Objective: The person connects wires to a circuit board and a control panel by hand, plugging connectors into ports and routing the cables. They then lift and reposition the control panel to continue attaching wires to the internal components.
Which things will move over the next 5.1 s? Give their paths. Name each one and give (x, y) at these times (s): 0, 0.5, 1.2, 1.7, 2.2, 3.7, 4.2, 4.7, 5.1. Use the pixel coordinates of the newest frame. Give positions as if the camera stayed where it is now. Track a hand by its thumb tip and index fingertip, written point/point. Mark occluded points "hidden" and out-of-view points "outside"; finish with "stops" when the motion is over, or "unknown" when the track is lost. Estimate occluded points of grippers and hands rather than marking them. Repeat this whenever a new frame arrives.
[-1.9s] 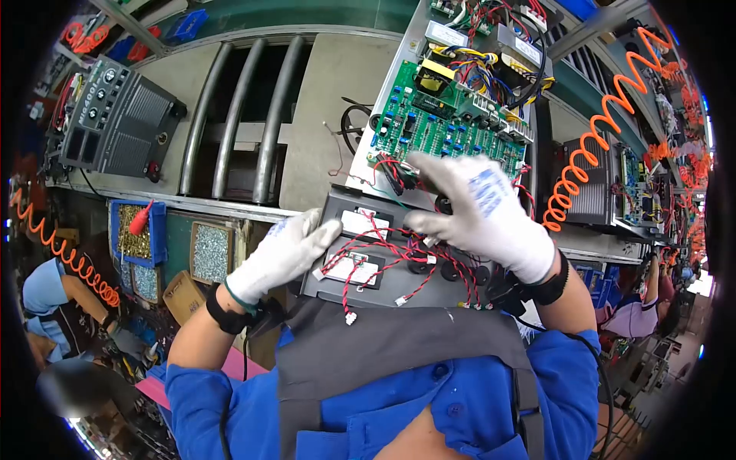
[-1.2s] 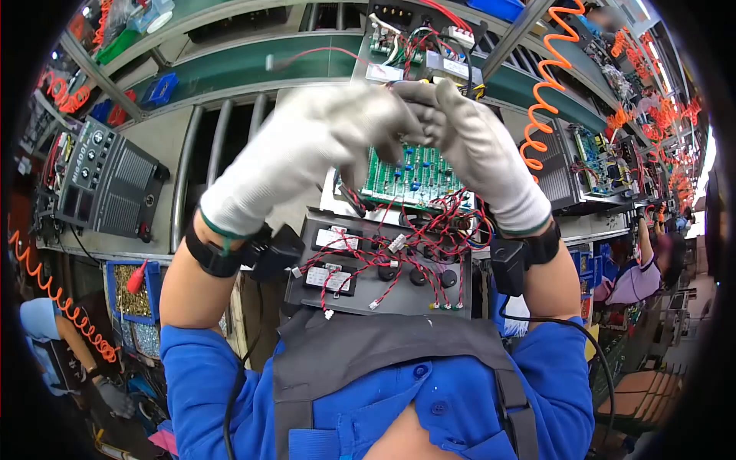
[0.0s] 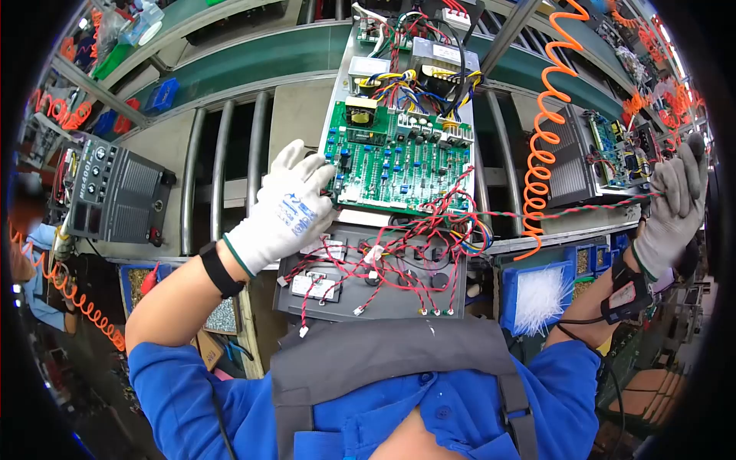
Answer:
long red and black twisted wire: (569, 210) (554, 218) (464, 186) (449, 189) (413, 177) (351, 260) (340, 218) (324, 240) (292, 225)
left hand: (326, 217)/(319, 209) (322, 211)/(296, 198) (312, 220)/(301, 204) (288, 202)/(288, 192) (388, 182)/(382, 157) (320, 288)/(324, 266) (334, 254)/(345, 232) (309, 264)/(315, 246) (331, 273)/(319, 273)
right hand: (698, 154)/(694, 162) (640, 108)/(615, 83) (475, 91)/(435, 109) (446, 100)/(413, 122) (426, 117)/(383, 128) (373, 244)/(397, 268) (420, 166)/(414, 171) (369, 249)/(365, 239) (365, 236)/(362, 225)

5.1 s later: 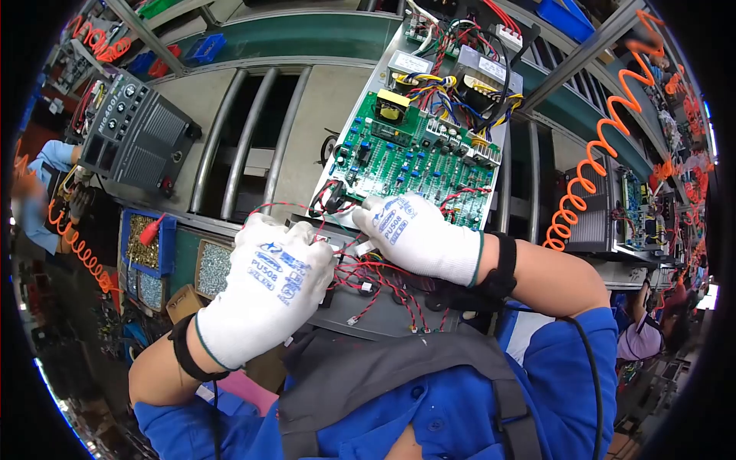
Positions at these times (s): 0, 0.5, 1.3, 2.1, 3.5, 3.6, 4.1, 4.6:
long red and black twisted wire: (299, 207) (304, 175) (327, 179) (322, 187) (318, 193) (317, 191) (313, 193) (320, 187)
left hand: (326, 266)/(314, 263) (359, 238)/(357, 229) (354, 218)/(350, 216) (345, 229)/(336, 229) (333, 262)/(330, 259) (330, 258)/(325, 255) (352, 264)/(342, 261) (374, 220)/(367, 210)
right hand: (371, 236)/(371, 223) (427, 211)/(413, 195) (413, 179)/(405, 167) (456, 100)/(451, 68) (391, 257)/(382, 249) (387, 258)/(376, 249) (379, 235)/(365, 224) (447, 192)/(441, 179)

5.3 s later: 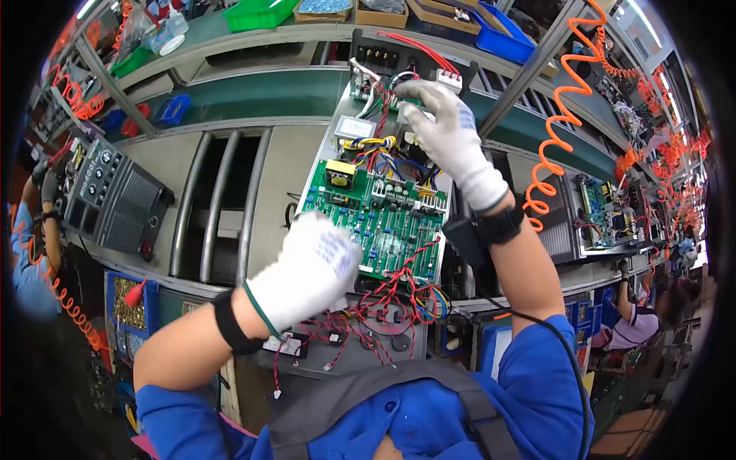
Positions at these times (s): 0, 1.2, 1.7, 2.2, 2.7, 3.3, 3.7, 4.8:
left hand: (343, 255)/(332, 250) (373, 60)/(375, 52) (248, 294)/(237, 296) (261, 312)/(268, 320) (265, 296)/(267, 277) (346, 258)/(345, 262) (337, 276)/(350, 263) (298, 363)/(316, 347)
right hand: (407, 110)/(401, 96) (524, 286)/(520, 280) (417, 350)/(412, 348) (432, 351)/(415, 358) (373, 290)/(372, 281) (406, 301)/(389, 269) (384, 312)/(380, 287) (379, 315)/(376, 296)

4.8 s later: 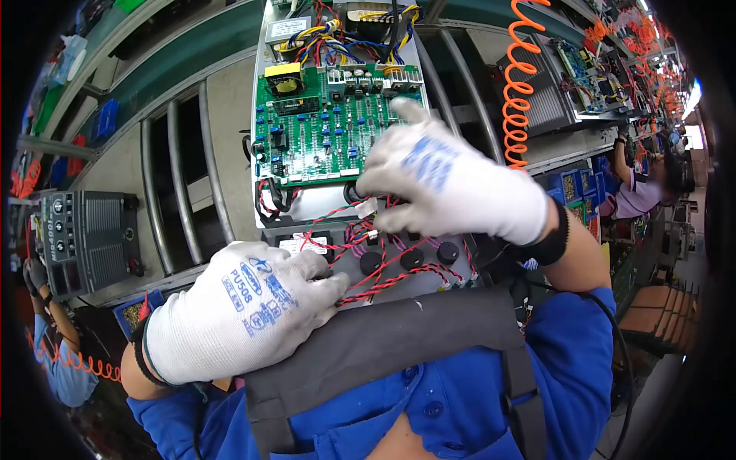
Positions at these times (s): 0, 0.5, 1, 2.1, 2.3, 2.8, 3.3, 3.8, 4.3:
gray control panel: (370, 269) (370, 269) (370, 269) (370, 269) (370, 269) (370, 269) (370, 269) (351, 275) (348, 261)
multicolored wire with wide white connector: (367, 208) (367, 208) (367, 208) (367, 208) (367, 208) (359, 208) (351, 208) (324, 202) (320, 170)
left hand: (316, 318)/(329, 288) (322, 213)/(323, 227) (354, 214)/(372, 175) (352, 211)/(360, 195) (321, 171)/(328, 156) (319, 220)/(320, 190) (337, 210)/(344, 194) (246, 301)/(270, 269) (234, 290)/(261, 249)
right hand: (390, 221)/(378, 199) (365, 191)/(362, 170) (409, 201)/(407, 178) (419, 282)/(429, 276) (392, 228)/(412, 225) (359, 220)/(364, 208) (358, 215)/(366, 200) (340, 200)/(340, 193) (336, 170)/(339, 158)

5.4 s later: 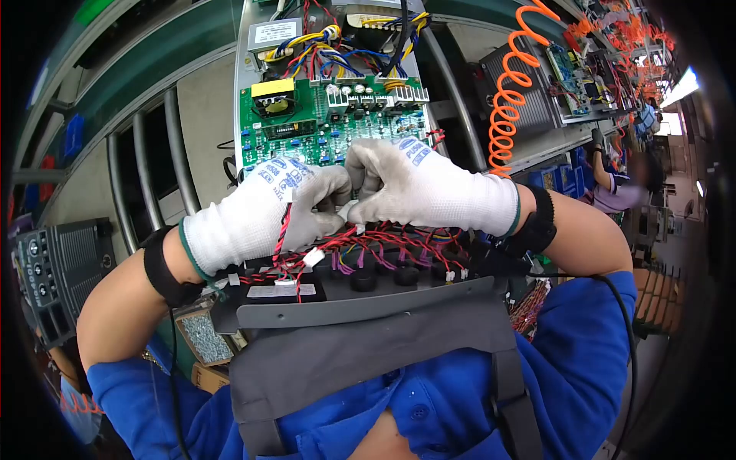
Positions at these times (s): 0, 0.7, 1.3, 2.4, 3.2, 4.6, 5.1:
gray control panel: (362, 287) (367, 290) (373, 293) (357, 294) (367, 301) (349, 314) (349, 314)
multicolored wire with wide white connector: (348, 210) (351, 213) (344, 217) (341, 210) (336, 228) stops
red twisted wire with white connector: (287, 198) (287, 198) (287, 198) (287, 198) hidden (274, 226) (244, 205)
left hand: (339, 225)/(334, 207) (264, 349)/(275, 290) (269, 356)/(275, 323) (266, 348)/(272, 321) (277, 370)/(287, 340) (282, 257)/(285, 245) (255, 230)/(268, 197)
right hand: (353, 216)/(356, 191) (359, 227)/(354, 216) (350, 222)/(353, 210) (356, 210)/(354, 197) (359, 215)/(359, 190) (301, 234)/(275, 199) (287, 114)/(297, 102)

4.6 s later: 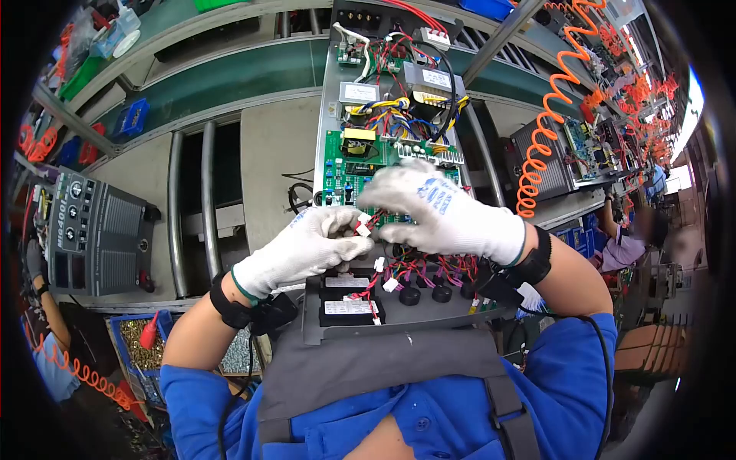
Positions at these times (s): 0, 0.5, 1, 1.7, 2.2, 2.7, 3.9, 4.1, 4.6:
red twisted wire with white connector: (361, 228) (336, 210) (372, 241) (332, 233) (328, 232) (331, 233) (329, 215) (332, 216) (318, 238)
red and black wire with white plug: (390, 284) (390, 284) (390, 284) (390, 284) (390, 284) (390, 284) (384, 192) (362, 213) (353, 212)
left hand: (368, 246)/(369, 240) (351, 225)/(357, 208) (359, 272)/(340, 279) (339, 261)/(354, 254) (335, 259)/(351, 257) (326, 257)/(334, 254) (350, 228)/(351, 223) (345, 225)/(345, 209) (327, 247)/(335, 227)
right hand: (385, 232)/(370, 206) (389, 153)/(393, 148) (403, 231)/(406, 227) (400, 238)/(401, 228) (395, 231)/(396, 227) (398, 227)/(386, 205) (384, 201)/(377, 202) (366, 221)/(366, 218) (362, 216)/(361, 205)

